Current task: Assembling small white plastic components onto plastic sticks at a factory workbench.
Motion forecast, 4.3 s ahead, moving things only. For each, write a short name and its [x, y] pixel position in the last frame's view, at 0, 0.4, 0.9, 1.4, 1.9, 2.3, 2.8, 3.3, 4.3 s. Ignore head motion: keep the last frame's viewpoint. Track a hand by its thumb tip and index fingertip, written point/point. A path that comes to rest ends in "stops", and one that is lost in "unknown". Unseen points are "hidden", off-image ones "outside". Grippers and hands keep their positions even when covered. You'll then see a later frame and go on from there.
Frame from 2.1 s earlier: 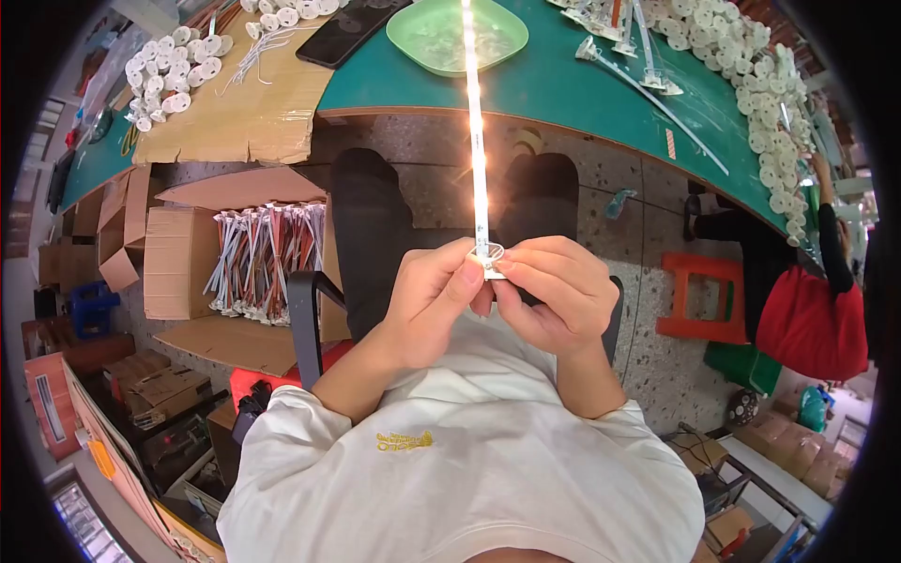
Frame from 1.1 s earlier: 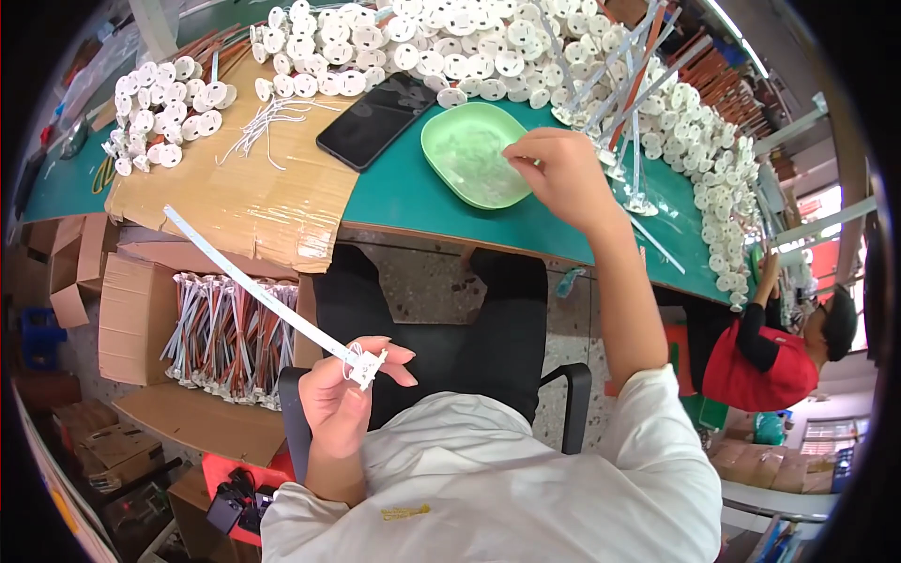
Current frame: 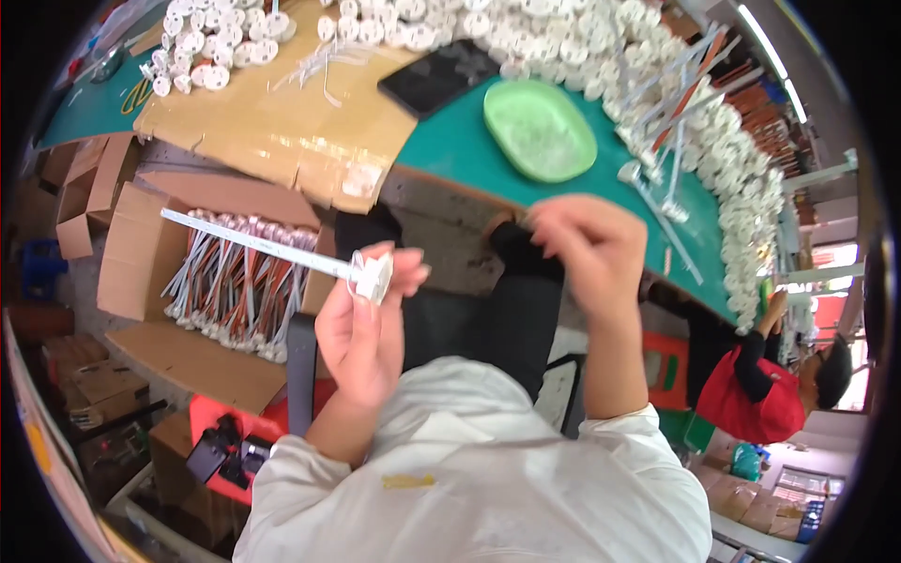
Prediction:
LED strip with round white base: [279, 252] [394, 307] [476, 326] [468, 342] [425, 332] [249, 9] outside hidden hidden
LED strip with round white base: [664, 221] [664, 221] [664, 221] [664, 221] [664, 221] [664, 221] [664, 221] [664, 221] [658, 310]
left hand: [356, 300]/[379, 243] [381, 353]/[447, 278] [449, 363]/[517, 302] [514, 385]/[523, 317] [505, 394]/[512, 328] [273, 48]/[255, 70] outside unknown
right hand: [537, 225]/[537, 222] [468, 362]/[477, 354] [507, 371]/[511, 366] [539, 377]/[546, 377] [523, 377]/[526, 372] [579, 304]/[580, 301] [588, 284]/[588, 283] [673, 274]/[677, 268] [609, 342]/[619, 335]

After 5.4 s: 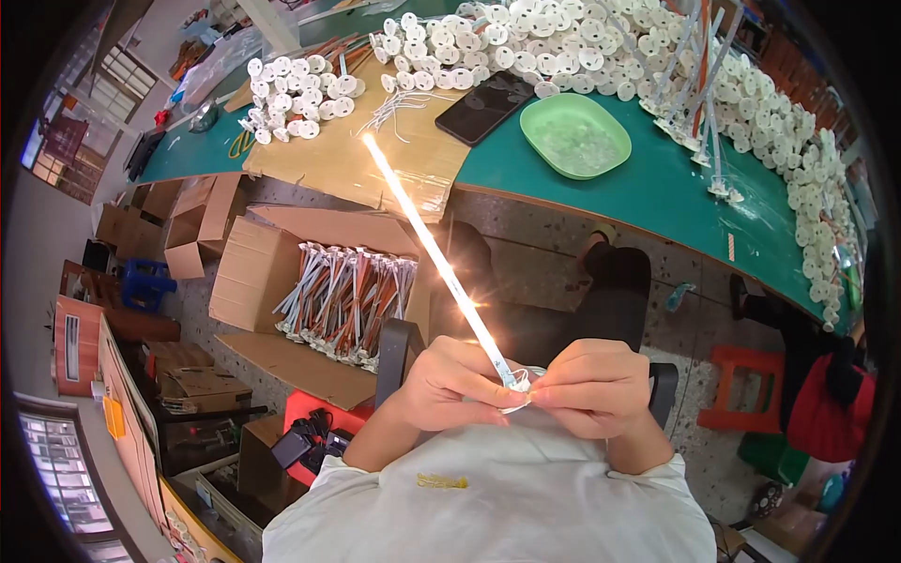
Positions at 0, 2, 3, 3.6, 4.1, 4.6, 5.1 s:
LED strip with round white base: [448, 276] [495, 294] [465, 309] [359, 176] [260, 62] hidden hidden
left hand: [504, 426]/[523, 402] [490, 342]/[509, 286] [539, 362]/[543, 316] [443, 223]/[448, 195] [266, 55]/[259, 37] [276, 59]/[266, 52] [311, 42]/[294, 41]
right hand: [540, 399]/[541, 395] [537, 338]/[540, 331] [567, 342]/[574, 340] [582, 252]/[585, 240] [636, 182]/[640, 167] stops

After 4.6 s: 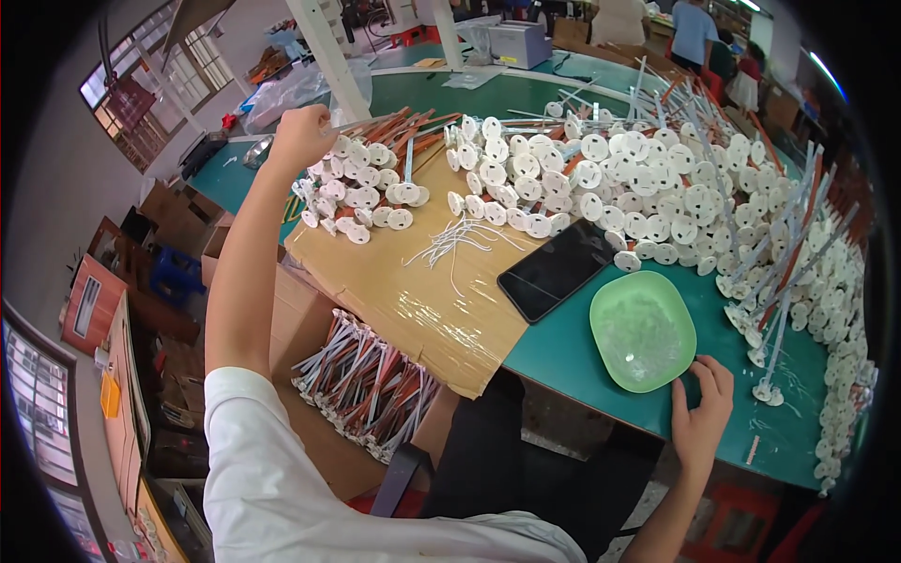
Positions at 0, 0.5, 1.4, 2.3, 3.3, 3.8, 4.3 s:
LED strip with round white base: hidden [376, 120] [526, 98] [777, 137] hidden hidden hidden
left hand: [338, 133]/[330, 119] [379, 125]/[361, 117] [538, 102]/[540, 96] [783, 144]/[786, 121] [533, 151]/[503, 153] [526, 153]/[515, 153] [523, 152]/[521, 142]
right hand: [684, 384]/[696, 368] [680, 387]/[695, 370] [680, 390]/[696, 373] [666, 395]/[683, 375] [672, 404]/[690, 380] stops

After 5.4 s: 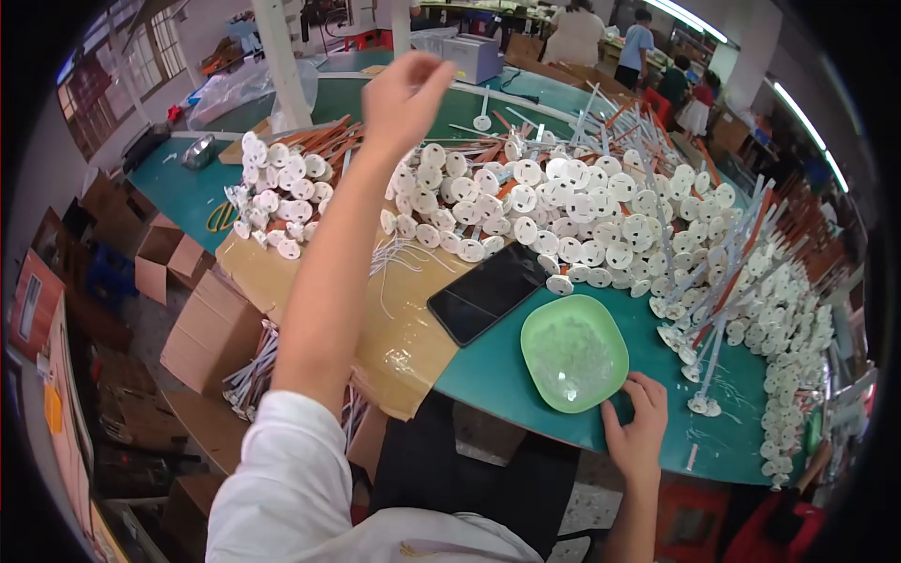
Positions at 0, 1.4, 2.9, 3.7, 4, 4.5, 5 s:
small bunch of LED strips with white bases: hidden hidden [388, 132] [366, 38] outside [804, 129] [780, 247]
left hand: [451, 69]/[439, 67] [372, 265]/[363, 273] [357, 127]/[414, 117] [401, 124]/[434, 133] [395, 126]/[426, 138] stops
right hand: [611, 405]/[625, 387] [414, 162]/[415, 146] [416, 156]/[414, 152] [340, 24]/[355, 12] outside [816, 138]/[828, 131] [773, 248]/[778, 231]

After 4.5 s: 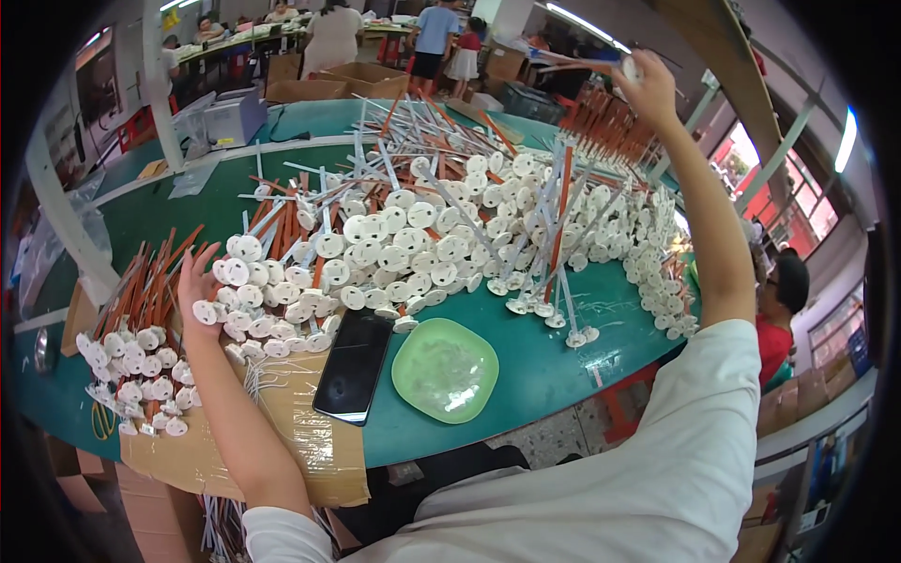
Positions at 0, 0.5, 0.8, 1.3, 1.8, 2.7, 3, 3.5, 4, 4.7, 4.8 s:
small bunch of LED strips with white bases: [594, 66] [589, 173] hidden hidden hidden hidden hidden hidden hidden hidden hidden
bunch of white and orange LED strips with bases: hidden hidden [245, 251] [242, 281] [250, 274] [246, 115] [292, 72] [641, 67] [613, 174] [611, 158] [607, 161]
LED strip with round white base: hidden hidden hidden hidden hidden [363, 235] [378, 321] stops
left hand: [187, 250]/[218, 244] [187, 252]/[217, 245] [201, 238]/[230, 232] [188, 243]/[211, 244] [199, 241]/[219, 241] [209, 241]/[230, 244] [211, 244]/[233, 244] [198, 252]/[217, 253] [198, 255]/[214, 257] stops
right hand: [610, 70]/[624, 58] [583, 177]/[583, 159] [627, 3]/[628, 1] [273, 308]/[230, 296] [283, 295]/[239, 290] [267, 91]/[248, 58] [312, 70]/[310, 37] [638, 80]/[645, 64] [594, 184]/[600, 167] [599, 163]/[597, 147] [599, 158]/[595, 144]

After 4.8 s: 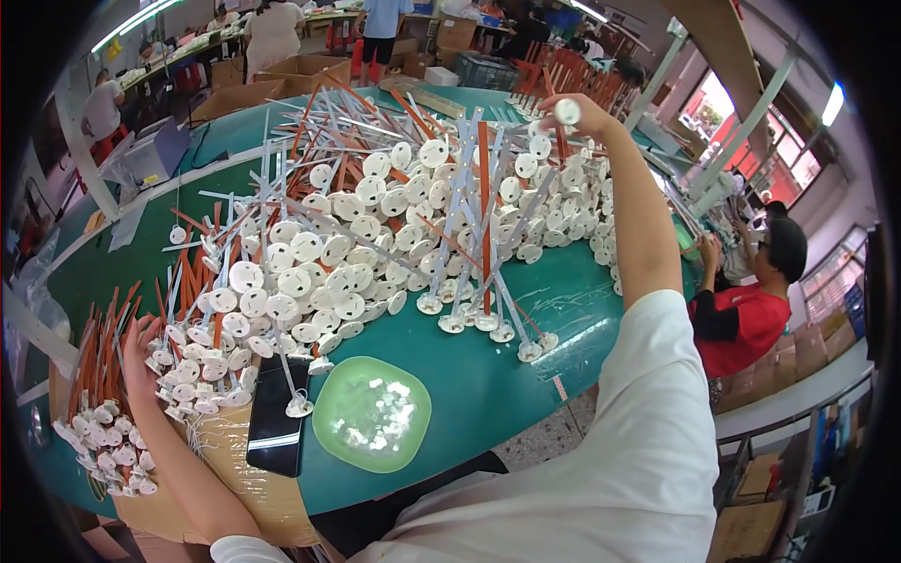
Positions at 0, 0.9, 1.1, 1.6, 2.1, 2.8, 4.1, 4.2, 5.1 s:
LED strip with round white base: [287, 373] [287, 373] [287, 373] [287, 373] [273, 365] [534, 129] hidden hidden hidden
left hand: [134, 320]/[148, 315] [142, 312]/[154, 309] [144, 310]/[156, 306] [141, 310]/[154, 307] [153, 304]/[163, 303] [148, 313]/[158, 310] [132, 301]/[161, 299] [131, 303]/[160, 299] [129, 305]/[156, 305]
right hand: [548, 125]/[542, 109] [610, 79]/[612, 76] [611, 160]/[617, 148] [574, 71]/[580, 61] [297, 368]/[285, 370] [547, 116]/[515, 99] [175, 344]/[157, 342] [176, 349]/[154, 344] [207, 363]/[176, 356]

